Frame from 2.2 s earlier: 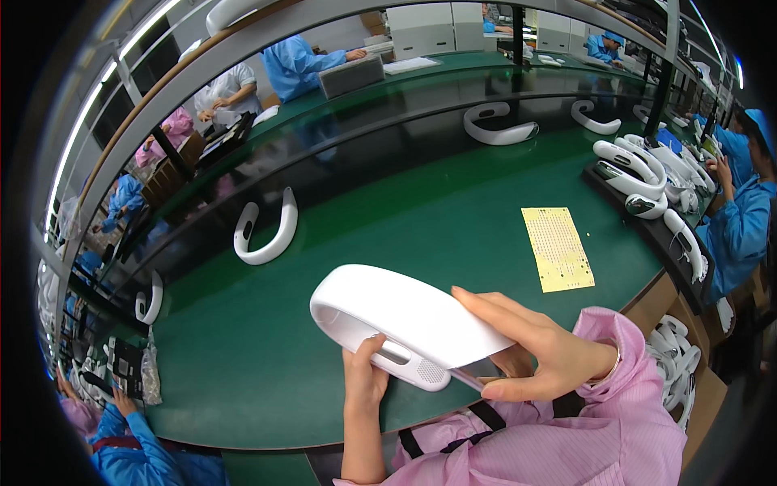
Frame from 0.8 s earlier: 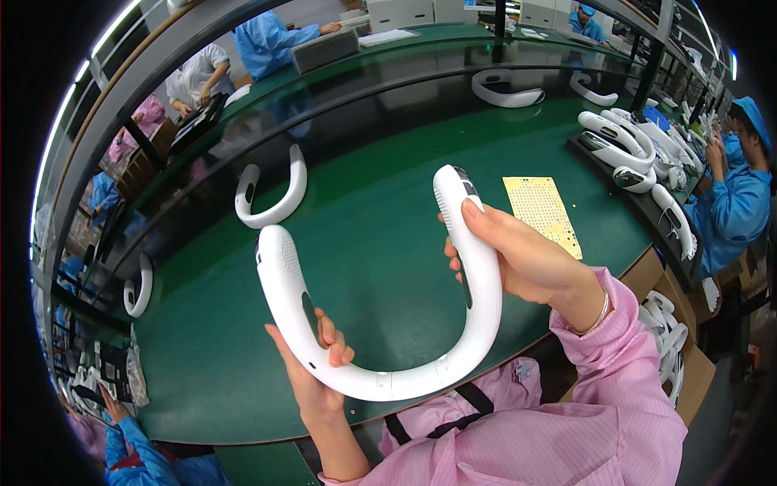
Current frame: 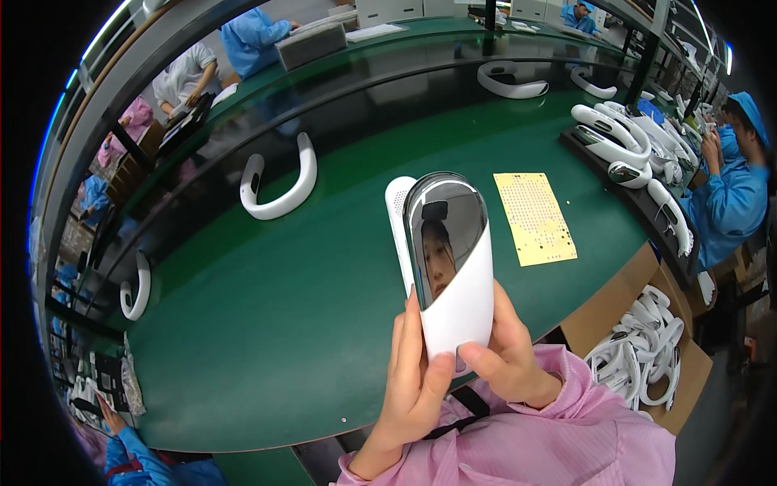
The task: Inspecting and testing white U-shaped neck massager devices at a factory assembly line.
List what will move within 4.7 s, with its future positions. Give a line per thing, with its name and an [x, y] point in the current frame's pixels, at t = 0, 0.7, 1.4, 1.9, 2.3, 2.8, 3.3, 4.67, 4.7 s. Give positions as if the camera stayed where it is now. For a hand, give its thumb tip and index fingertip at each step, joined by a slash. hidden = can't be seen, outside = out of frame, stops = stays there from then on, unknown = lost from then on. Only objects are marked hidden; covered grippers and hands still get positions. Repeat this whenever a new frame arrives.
white U-shaped neck massager: [449, 279] [456, 299] [441, 297] [433, 320] [410, 291] [348, 292] [356, 164] stops
white U-shaped neck massager: [282, 203] [282, 203] [282, 203] [282, 203] [282, 203] [282, 203] [424, 143] [444, 158] [443, 157]
left hand: [451, 351]/[412, 290] [451, 368]/[407, 309] [444, 367]/[403, 315] [443, 373]/[408, 332] [393, 355]/[390, 306] [281, 298]/[284, 268] [335, 282]/[351, 272] [353, 301]/[384, 269] [352, 300]/[383, 268]
right hand: [462, 355]/[458, 265] [454, 375]/[453, 284] [450, 373]/[447, 281] [447, 380]/[444, 292] [428, 362]/[420, 275] [367, 325]/[351, 295] [390, 163]/[386, 135] [501, 198]/[467, 229] [502, 195]/[467, 228]

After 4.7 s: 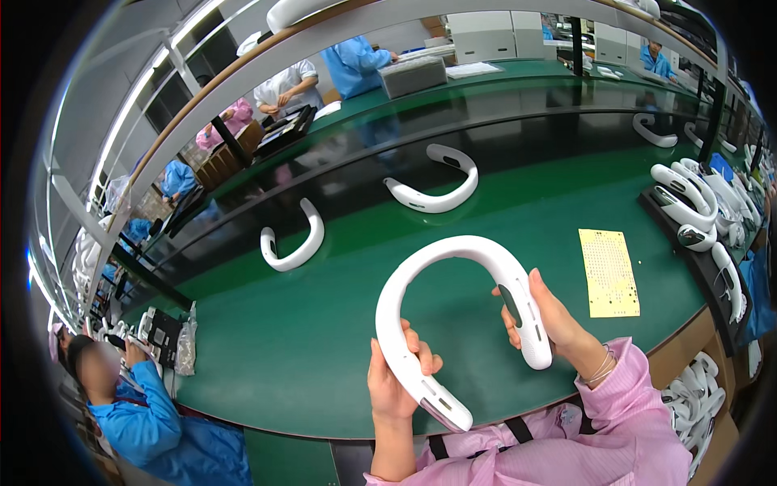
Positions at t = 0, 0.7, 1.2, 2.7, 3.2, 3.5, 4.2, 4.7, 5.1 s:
white U-shaped neck massager: [452, 248] [452, 250] [478, 303] [454, 339] [481, 313] [460, 363] [474, 182] [526, 163] [526, 163]
white U-shaped neck massager: [297, 254] [297, 254] [297, 254] [297, 254] [297, 254] [297, 254] [297, 254] [364, 245] [273, 422]
left hand: [374, 341]/[404, 323] [383, 350]/[413, 320] [469, 322]/[479, 302] [441, 321]/[455, 312] [413, 366]/[413, 334] [402, 364]/[399, 333] [394, 309]/[410, 304] [412, 304]/[413, 298] [430, 348]/[405, 330]
right hand: [533, 273]/[498, 297] [534, 270]/[493, 301] [522, 274]/[484, 312] [484, 353]/[451, 303] [530, 330]/[545, 294] [526, 295]/[519, 279] [494, 169]/[486, 180] [447, 218]/[442, 204] [516, 327]/[492, 258]

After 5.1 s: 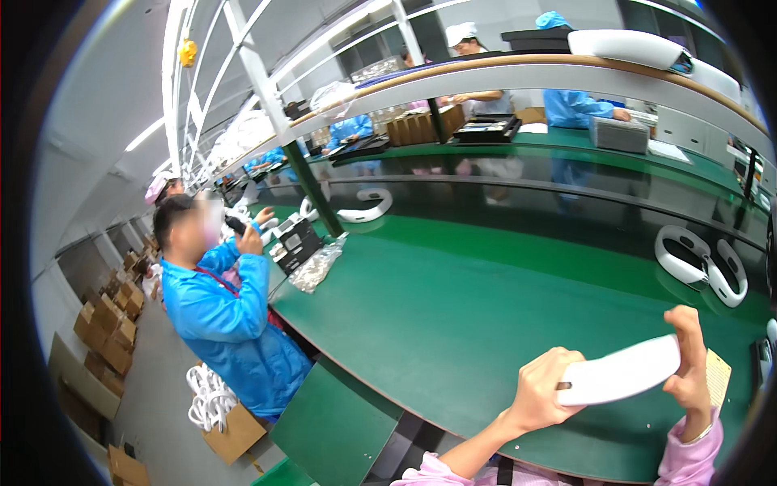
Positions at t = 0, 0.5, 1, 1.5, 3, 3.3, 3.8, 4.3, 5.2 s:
white U-shaped neck massager: [622, 372] [677, 319] [678, 323] [683, 371] [672, 377] [665, 380] [693, 374] [667, 420] [627, 285]
left hand: [581, 382]/[576, 358] [601, 373]/[619, 359] [597, 374]/[620, 362] [661, 370]/[665, 368] [597, 383]/[589, 357] [598, 389]/[601, 373] [599, 403]/[592, 371] [569, 358]/[595, 378] [558, 345]/[564, 349]
right hand: [658, 389]/[661, 330] [662, 382]/[644, 378] [658, 385]/[640, 383] [646, 384]/[624, 391] [675, 439]/[685, 380] [674, 427]/[678, 370] [683, 396]/[702, 374] [707, 355]/[681, 360] [665, 270]/[654, 276]

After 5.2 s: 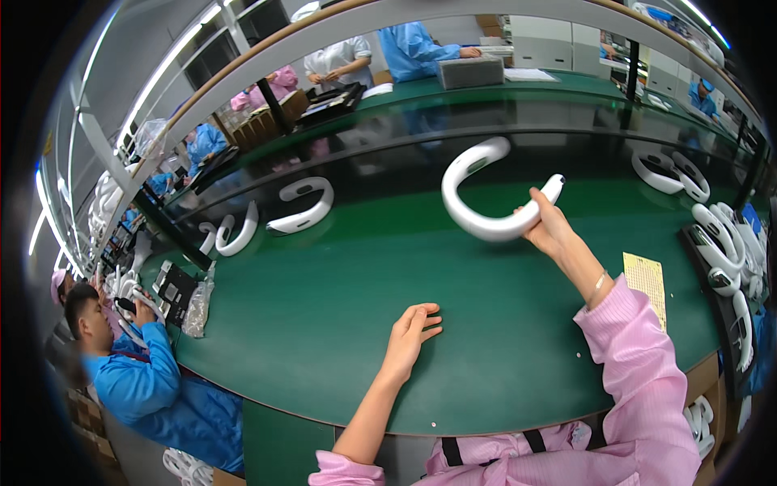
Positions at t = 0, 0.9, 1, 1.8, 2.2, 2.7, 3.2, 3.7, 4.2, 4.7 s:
white U-shaped neck massager: [480, 221] [615, 180] stops
white U-shaped neck massager: [307, 213] [371, 180] [428, 151] [533, 263] [555, 261] [567, 320] [574, 324] [563, 297] [578, 337] [607, 304]
left hand: [422, 307]/[435, 307] [381, 195]/[370, 189] [395, 186]/[396, 195] [438, 342]/[462, 312] [457, 328]/[496, 322] [533, 334]/[559, 330] [547, 350]/[564, 344] [480, 324]/[452, 298] [514, 337]/[527, 312] [485, 368]/[500, 333]
right hand: [534, 189]/[524, 199] [482, 258]/[495, 223] [491, 253]/[521, 206] [563, 329]/[547, 316] [561, 326]/[542, 325] [549, 330]/[531, 330] [552, 329]/[534, 323] [604, 360]/[598, 299] [581, 402]/[570, 324] [619, 310]/[627, 279]

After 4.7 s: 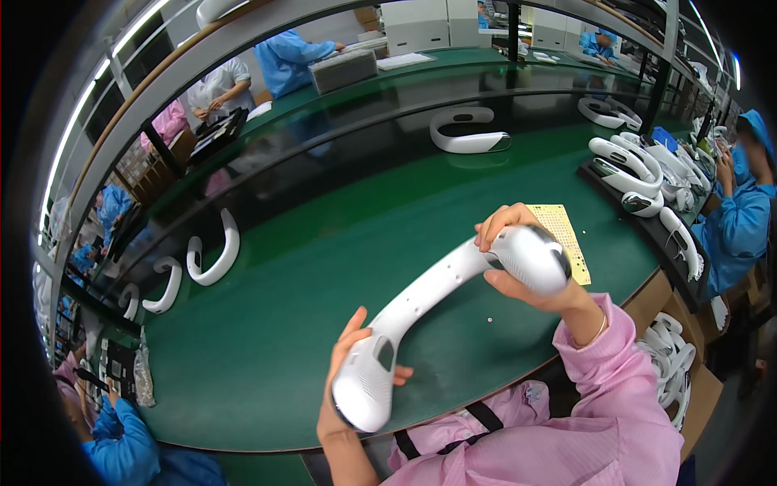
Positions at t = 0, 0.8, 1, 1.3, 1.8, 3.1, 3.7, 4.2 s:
white U-shaped neck massager: [431, 286] [396, 383] [381, 366] [301, 323] [280, 300] [360, 164] stops
white U-shaped neck massager: [216, 264] [216, 264] [216, 264] [216, 264] [216, 264] [281, 274] [294, 278] [291, 281]
left hand: [351, 373]/[373, 330] [288, 329]/[336, 328] [290, 318]/[332, 311] [321, 314]/[319, 304] [305, 315]/[310, 300] [260, 321]/[312, 297] [286, 351]/[318, 324] [286, 350]/[309, 312]
right hand: [491, 276]/[488, 240] [442, 257]/[432, 261] [416, 266]/[417, 254] [375, 283]/[374, 264] [419, 367]/[393, 348] [405, 276]/[403, 238] [399, 318]/[396, 309] [396, 320]/[393, 314]

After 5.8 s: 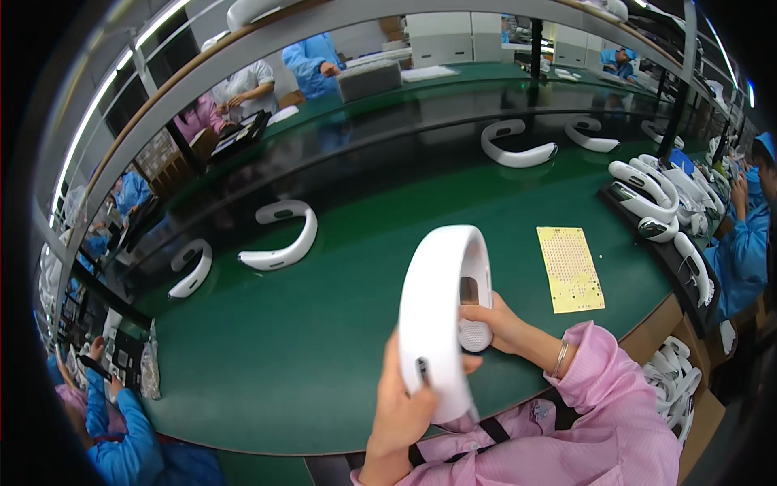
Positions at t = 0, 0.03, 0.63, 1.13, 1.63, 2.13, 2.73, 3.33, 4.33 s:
white U-shaped neck massager: [435, 298] [432, 288] [378, 357] [437, 306] [459, 329] [426, 372] [481, 143] stops
white U-shaped neck massager: [289, 247] [289, 247] [289, 247] [289, 247] [289, 247] [289, 247] [371, 214] [402, 169] [432, 315]
left hand: [442, 375]/[407, 311] [442, 385]/[397, 313] [376, 334]/[393, 323] [387, 346]/[394, 323] [407, 400]/[373, 350] [322, 325]/[373, 324] [367, 239]/[357, 216] [294, 286]/[349, 288] [402, 331]/[438, 316]
right hand: [459, 309]/[451, 296] [463, 306]/[455, 290] [449, 392]/[416, 319] [455, 340]/[429, 301] [486, 309]/[494, 265] [465, 284]/[463, 276] [466, 214]/[456, 219] [486, 300]/[470, 271] [468, 327]/[453, 331]

